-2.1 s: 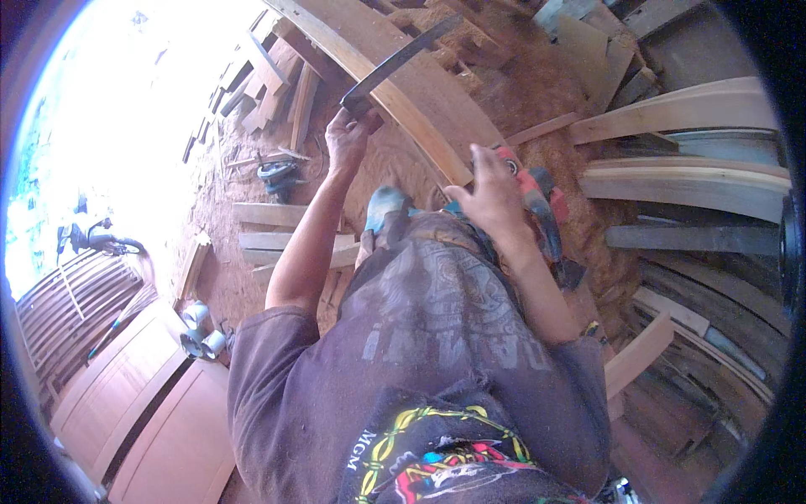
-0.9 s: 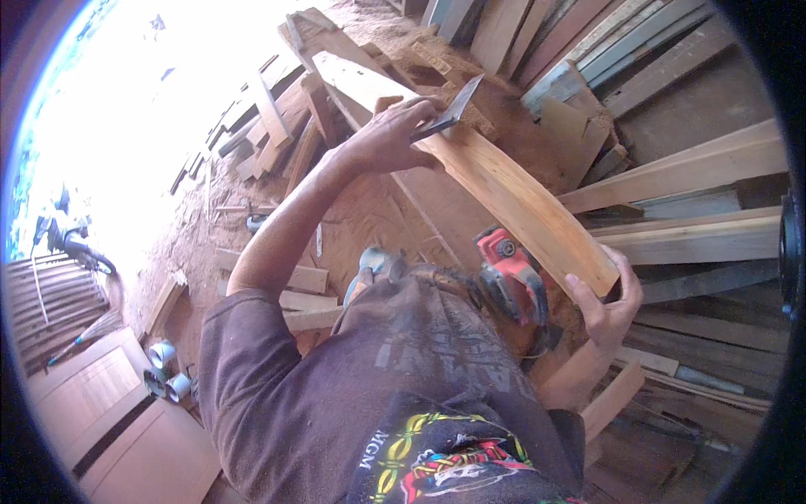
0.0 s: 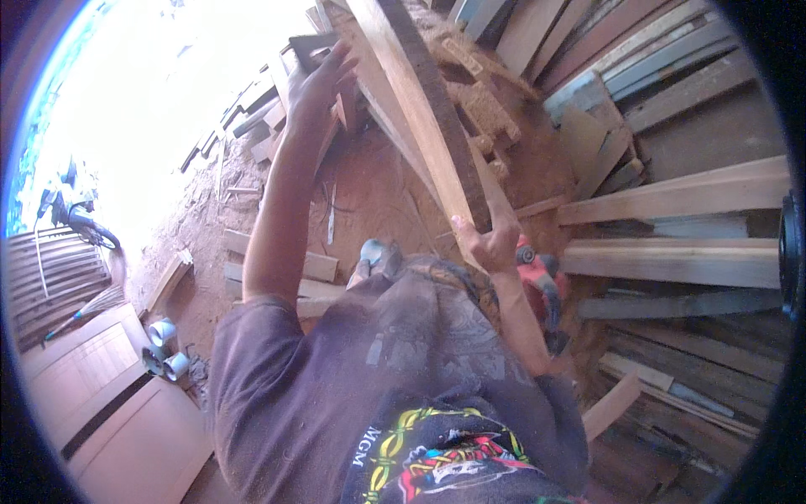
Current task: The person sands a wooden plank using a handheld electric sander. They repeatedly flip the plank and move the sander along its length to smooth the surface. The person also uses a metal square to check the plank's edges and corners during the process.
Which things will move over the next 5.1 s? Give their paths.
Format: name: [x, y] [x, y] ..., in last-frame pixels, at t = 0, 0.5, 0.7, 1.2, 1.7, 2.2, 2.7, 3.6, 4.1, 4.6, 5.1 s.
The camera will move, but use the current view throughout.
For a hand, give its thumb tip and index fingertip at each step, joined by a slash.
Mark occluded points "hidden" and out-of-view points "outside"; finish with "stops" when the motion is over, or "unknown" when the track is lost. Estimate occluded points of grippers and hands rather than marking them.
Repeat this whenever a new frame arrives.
long pale wooden plank: [422, 101] [427, 138] [439, 154] [466, 187] [482, 216] [485, 198] [469, 103] [457, 190] [437, 164] [450, 177] [420, 139]
metal try square: [309, 48] [376, 221] [404, 225] [430, 224] [423, 216] [419, 189] [395, 123] [386, 247] [399, 230] [423, 206] [414, 205]
left hand: [344, 51]/[339, 45] [404, 223]/[400, 226] [431, 230]/[427, 236] [456, 232]/[456, 233] [455, 227]/[451, 227] [464, 198]/[456, 184] [459, 132]/[439, 125] [411, 253]/[403, 256] [427, 233]/[415, 238] [444, 205]/[442, 213] [431, 200]/[433, 212]
right hand: [458, 218]/[473, 200] [459, 239]/[479, 220] [465, 258]/[484, 237] [470, 265]/[486, 242] [475, 276]/[495, 229] [493, 262]/[517, 216] [499, 176]/[521, 122] [468, 256]/[480, 228] [481, 255]/[493, 228] [526, 264]/[540, 253] [567, 287]/[543, 297]

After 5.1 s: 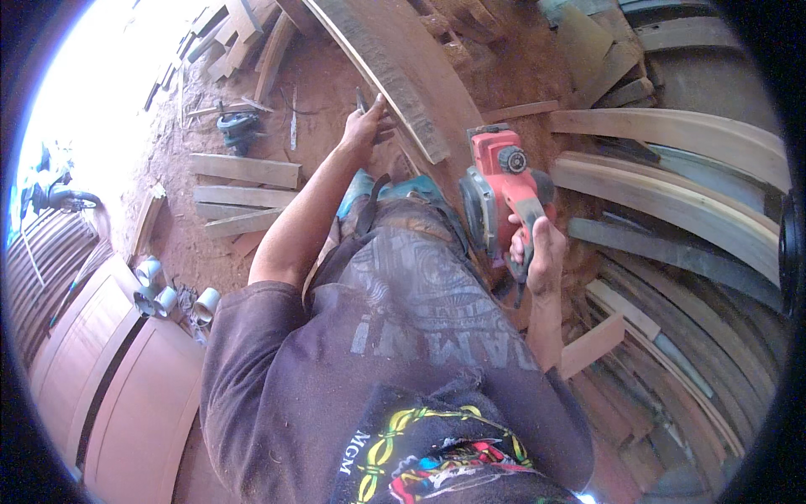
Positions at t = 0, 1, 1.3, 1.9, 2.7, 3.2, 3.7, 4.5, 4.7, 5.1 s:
metal try square: [361, 101] [376, 105] [373, 102] [379, 103] [379, 103] [378, 101] [378, 101] [374, 99] [374, 99] [325, 42]
red electric planer/sander: [508, 195] [314, 76] [295, 57] [395, 121] [455, 174] [299, 10] [451, 173] [411, 123] [441, 151] [326, 10]
left hand: [380, 94]/[386, 108] [401, 102]/[406, 111] [398, 105]/[403, 112] [404, 102]/[407, 114] [399, 100]/[403, 113] [402, 100]/[405, 112] [396, 100]/[401, 114] [400, 99]/[402, 113] [397, 99]/[398, 112] [342, 28]/[356, 48]
right hand: [540, 213]/[510, 219] [410, 61]/[416, 94] [381, 31]/[394, 66] [463, 141]/[464, 171] [501, 200]/[499, 227] outside/[356, 14] [494, 206]/[490, 227] [478, 148]/[477, 179] [489, 184]/[486, 213] [414, 52]/[421, 86]

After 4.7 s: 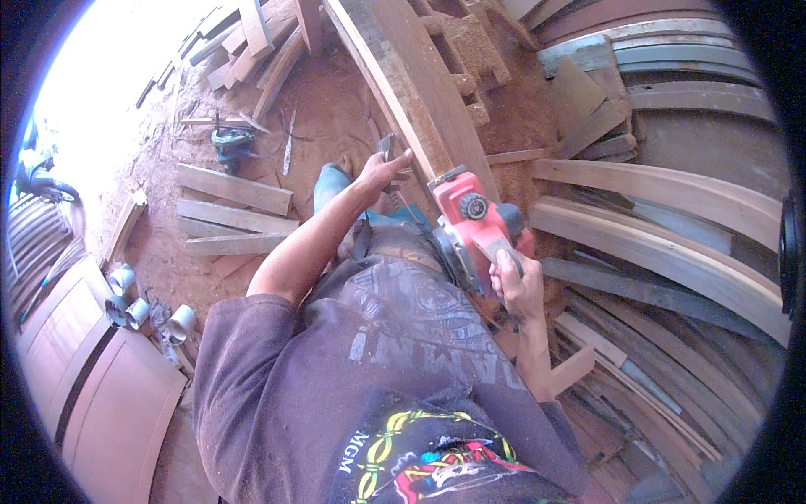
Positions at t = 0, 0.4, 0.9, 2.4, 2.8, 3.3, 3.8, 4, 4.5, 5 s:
metal try square: [387, 146] [346, 78] [349, 66] [360, 70] [361, 70] [359, 63] [354, 72] [359, 64] stops
red electric planer/sander: [479, 231] [434, 124] outside outside [381, 28] outside [355, 2] outside [392, 48] outside
left hand: [410, 150]/[406, 161] [367, 69]/[373, 89] [371, 68]/[375, 76] [378, 69]/[372, 83] [378, 75]/[377, 90] [375, 63]/[368, 79] [377, 71]/[377, 88] [375, 66]/[369, 81] [372, 68]/[374, 83] [375, 61]/[367, 79]
right hand: [500, 250]/[492, 272] [458, 129]/[457, 160] outside/[379, 11] outside [405, 16]/[405, 47] outside outside/[390, 15] outside [414, 42]/[413, 72] outside

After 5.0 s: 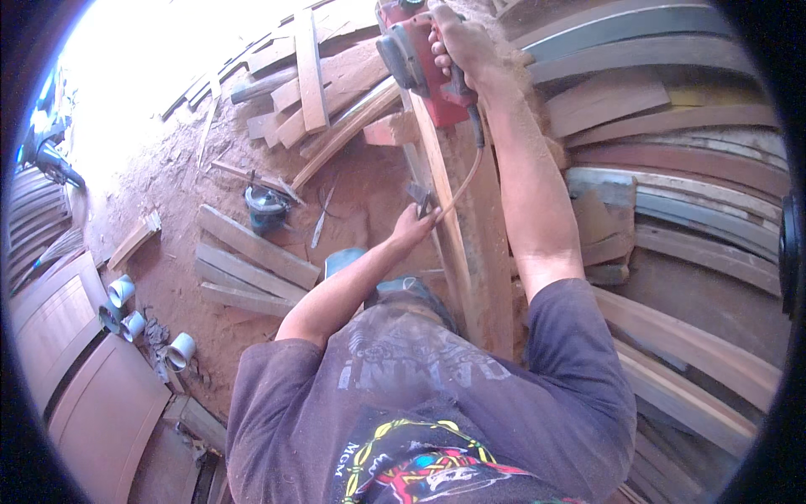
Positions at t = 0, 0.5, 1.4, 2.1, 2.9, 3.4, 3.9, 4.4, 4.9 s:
long pale wooden plank: [450, 183] [450, 183] [474, 266] [468, 286] [488, 293] [550, 342] [585, 345] [578, 328] [485, 282]
metal try square: [421, 198] [398, 217] [455, 300] [439, 331] [453, 333] [512, 373] [543, 407] [535, 386] [450, 305]
red electric planer/sander: [422, 57] [496, 314] [504, 385] [501, 377] [498, 369] [496, 366] [495, 366] [496, 369] [505, 381]
left hand: [441, 208]/[426, 216] [427, 241]/[414, 237] [490, 324]/[461, 304] [464, 346]/[453, 333] [475, 345]/[468, 327] [539, 386]/[527, 364] [580, 415]/[568, 384] [564, 391]/[550, 371] [481, 332]/[457, 312]
right hand: [439, 6]/[432, 39] [533, 314]/[511, 319] [513, 386]/[502, 389] [507, 377]/[500, 383] [504, 374]/[495, 375] [501, 371]/[493, 371] [503, 370]/[494, 370] [503, 373]/[493, 372] [516, 386]/[503, 386]

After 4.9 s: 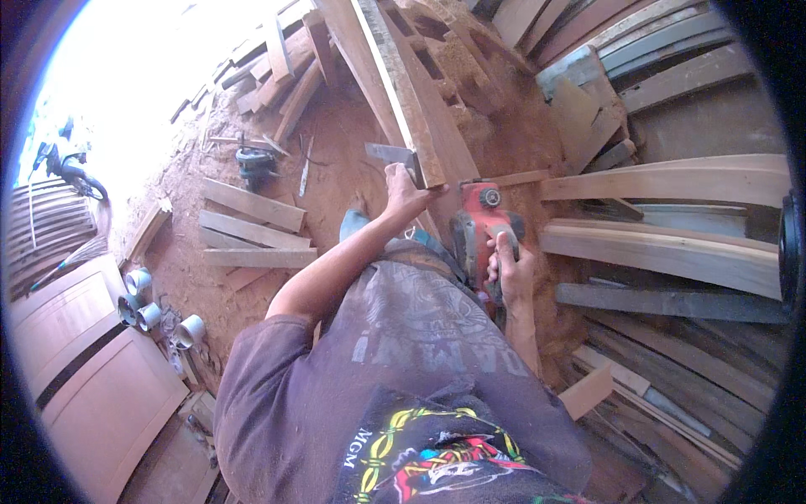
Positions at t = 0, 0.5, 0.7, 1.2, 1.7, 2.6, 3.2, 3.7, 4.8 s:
long pale wooden plank: [401, 88] [396, 71] stops
metal try square: [397, 156] [369, 190] [327, 204] [352, 104] [367, 109] [365, 104] [362, 101] stops
red electric planer/sander: [486, 233] [455, 205] [433, 139] [441, 169] [397, 76] [438, 162] [393, 71] [451, 184] [460, 217]
left hand: [444, 187]/[412, 171] [399, 201]/[377, 193] [359, 203]/[340, 201] [382, 108]/[375, 119] [395, 116]/[382, 122] [394, 108]/[385, 118] [393, 110]/[381, 117] [390, 108]/[381, 116] [386, 102]/[379, 111]
right hand: [502, 233]/[489, 248] [467, 214]/[466, 234] [445, 134]/[444, 162] [456, 173]/[456, 200] [412, 60]/[418, 90] [458, 173]/[458, 199] [404, 41]/[414, 77] [470, 197]/[467, 224] [475, 239]/[470, 258]

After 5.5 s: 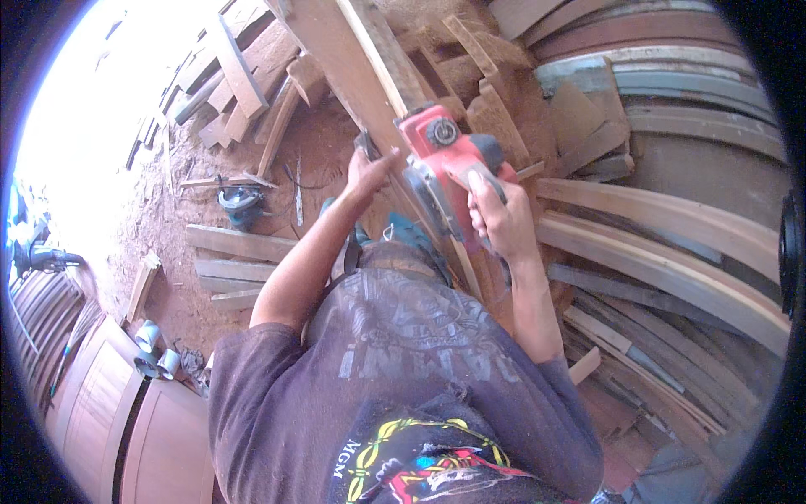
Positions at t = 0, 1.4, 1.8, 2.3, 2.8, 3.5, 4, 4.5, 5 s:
long pale wooden plank: [397, 94] [397, 94] [397, 94] [397, 94] [397, 94] [430, 148] [413, 160] [395, 140] [388, 128]
metal try square: [365, 144] [357, 112] [360, 110] [354, 121] [282, 287] [361, 284] [385, 290] [409, 276] [430, 278]
red electric planer/sander: [453, 170] [527, 322] [506, 344] [514, 338] [510, 319] [520, 326] stops
left hand: [399, 152]/[387, 153] [386, 121]/[366, 123] [392, 117]/[372, 117] [381, 131]/[364, 133] [299, 277]/[299, 281] [384, 283]/[378, 282] [416, 298]/[404, 292] [436, 286]/[428, 286] [453, 283]/[455, 281]
right hand: [477, 178]/[475, 207] [551, 328]/[531, 334] [536, 357]/[517, 355] [529, 341]/[516, 346] [524, 318]/[514, 323] [462, 276]/[488, 250] [427, 308]/[423, 285] [442, 302]/[463, 276] [459, 298]/[474, 279]

